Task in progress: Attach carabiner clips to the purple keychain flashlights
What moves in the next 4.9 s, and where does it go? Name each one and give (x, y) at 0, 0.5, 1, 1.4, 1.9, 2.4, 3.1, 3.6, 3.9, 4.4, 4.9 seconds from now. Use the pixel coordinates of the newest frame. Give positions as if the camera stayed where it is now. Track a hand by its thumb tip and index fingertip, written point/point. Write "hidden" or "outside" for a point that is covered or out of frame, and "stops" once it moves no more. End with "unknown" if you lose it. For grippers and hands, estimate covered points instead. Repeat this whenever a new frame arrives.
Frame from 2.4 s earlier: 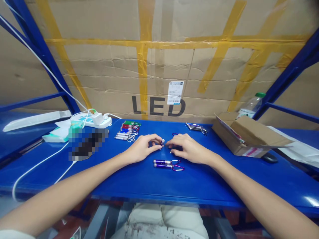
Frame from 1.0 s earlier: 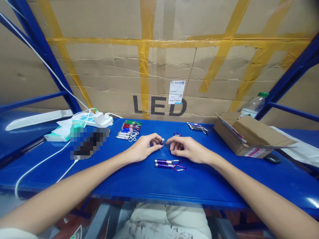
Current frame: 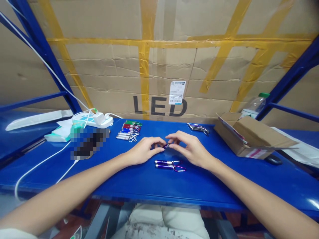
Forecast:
left hand: (164, 149)/(167, 147) (165, 150)/(167, 148) (164, 150)/(167, 148) (164, 148)/(167, 145) (164, 148)/(166, 145) (164, 148)/(166, 145) (165, 149)/(166, 146) (164, 146)/(165, 145) (164, 146)/(165, 146) (163, 147)/(160, 148) (162, 145)/(161, 144)
right hand: (171, 145)/(166, 139) (170, 145)/(166, 142) (172, 142)/(168, 142) (183, 136)/(176, 133) (181, 142)/(179, 143) (173, 141)/(172, 142) (171, 144)/(169, 143) (172, 145)/(167, 141) (171, 145)/(168, 140) (168, 148)/(172, 143) (167, 143)/(169, 144)

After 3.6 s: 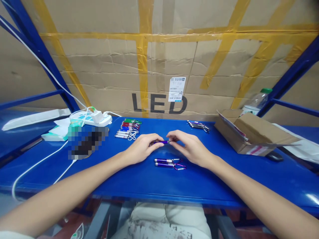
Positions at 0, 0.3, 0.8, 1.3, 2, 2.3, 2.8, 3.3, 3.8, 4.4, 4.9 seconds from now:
purple keychain flashlight: (162, 142) (162, 143) (163, 145) (162, 141) (165, 142) (162, 138) (161, 136) (162, 136) (161, 139) (156, 136) (159, 141)
purple carabiner clip: (176, 132) (176, 132) (176, 132) (176, 132) (176, 132) (177, 134) (177, 136) (172, 134) (169, 138) (168, 140) (167, 140)
left hand: (164, 144)/(165, 143) (164, 144)/(165, 144) (162, 145)/(160, 146) (161, 143)/(160, 142) (163, 142)/(159, 145) (164, 141)/(161, 140) (162, 137)/(162, 138) (162, 137)/(161, 141) (162, 137)/(160, 143) (162, 136)/(161, 137) (164, 143)/(164, 142)
right hand: (171, 143)/(166, 139) (171, 143)/(167, 139) (167, 146)/(172, 141) (166, 141)/(169, 142) (168, 140)/(172, 146) (171, 131)/(173, 142) (178, 135)/(178, 138) (175, 133)/(175, 137) (170, 140)/(171, 137) (168, 144)/(164, 144) (168, 142)/(163, 145)

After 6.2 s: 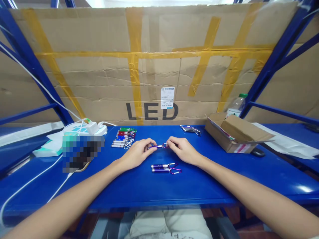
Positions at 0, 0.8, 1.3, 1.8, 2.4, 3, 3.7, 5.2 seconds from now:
purple keychain flashlight: (156, 147) (158, 155) (159, 160) (156, 160) (157, 156) stops
purple keychain flashlight with clip: (159, 166) (159, 166) (159, 166) (160, 165) (158, 158) stops
purple keychain flashlight with clip: (160, 171) (160, 171) (160, 171) (163, 169) (161, 162) (159, 159) stops
purple carabiner clip: (166, 144) (169, 153) (170, 159) (170, 158) (169, 155) (168, 153) hidden hidden
left hand: (157, 147)/(156, 145) (158, 149)/(160, 152) (160, 156)/(161, 159) (165, 175)/(161, 158) (163, 163)/(162, 155) (160, 161)/(161, 153) (158, 162)/(161, 155) (160, 161)/(161, 154)
right hand: (167, 140)/(168, 148) (168, 149)/(178, 154) (167, 153)/(179, 160) (168, 151)/(174, 153) (172, 142)/(176, 146) (173, 139)/(174, 142) (165, 159)/(166, 159) (166, 158)/(164, 158)

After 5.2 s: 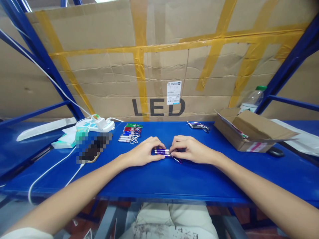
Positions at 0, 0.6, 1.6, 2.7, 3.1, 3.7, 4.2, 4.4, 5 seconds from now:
purple keychain flashlight: (161, 150) (162, 150) (162, 150) (163, 149) (162, 149) (162, 148) (165, 147) stops
left hand: (165, 157)/(166, 150) (165, 157)/(166, 149) (162, 154)/(165, 149) (163, 156)/(165, 149) (164, 157)/(166, 149) (163, 155)/(163, 147) (163, 155)/(162, 148) (161, 153)/(162, 147) (160, 148)/(158, 148)
right hand: (171, 154)/(170, 155) (171, 158)/(170, 151) (169, 154)/(169, 152) (192, 129)/(192, 127) (186, 131)/(184, 131) (170, 154)/(168, 149) (170, 151)/(169, 148) (170, 152)/(167, 147) (168, 152)/(165, 148)

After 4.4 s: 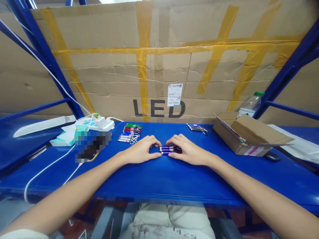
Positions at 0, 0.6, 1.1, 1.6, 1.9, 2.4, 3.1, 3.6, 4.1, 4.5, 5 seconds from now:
purple keychain flashlight: (166, 147) (166, 148) (166, 148) (165, 147) (164, 146) (169, 143) (187, 135) (193, 134) hidden hidden hidden
purple keychain flashlight with clip: (166, 150) (167, 151) (166, 151) (166, 149) (166, 149) (171, 146) (188, 137) (194, 136) hidden hidden hidden
purple keychain flashlight with clip: (166, 153) (167, 154) (166, 153) (166, 153) (166, 152) (172, 148) (189, 139) (195, 138) hidden hidden hidden
left hand: (161, 154)/(162, 148) (160, 149)/(157, 149) (160, 149)/(158, 150) (159, 143)/(158, 144) (159, 143)/(157, 144) (158, 143)/(157, 144) (158, 143)/(157, 144) (158, 143)/(157, 145) (158, 144)/(157, 145) (158, 144)/(157, 145) (155, 144)/(153, 145)
right hand: (169, 153)/(166, 148) (167, 153)/(165, 149) (167, 153)/(164, 149) (167, 154)/(162, 150) (168, 152)/(163, 151) (173, 147)/(170, 147) (191, 138)/(190, 139) (197, 137)/(195, 137) (199, 136)/(193, 130) stops

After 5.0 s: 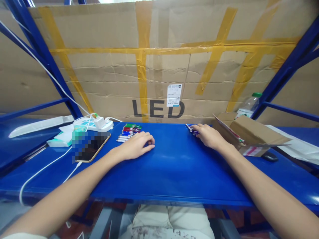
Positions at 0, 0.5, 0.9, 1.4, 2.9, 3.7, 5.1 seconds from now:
bunch of silver keychain flashlights: (123, 139) (128, 139) (131, 139) (164, 152) (164, 147) stops
left hand: (154, 145)/(152, 145) (121, 136)/(127, 137) (125, 143)/(127, 139) (164, 156)/(164, 150) (158, 149)/(157, 144) (161, 151)/(160, 145) (161, 153)/(162, 146)
right hand: (198, 134)/(191, 129) (191, 135)/(185, 129) (189, 136)/(184, 131) (176, 143)/(172, 142) (175, 144)/(179, 148) (171, 147)/(171, 150) (169, 152)/(170, 153)

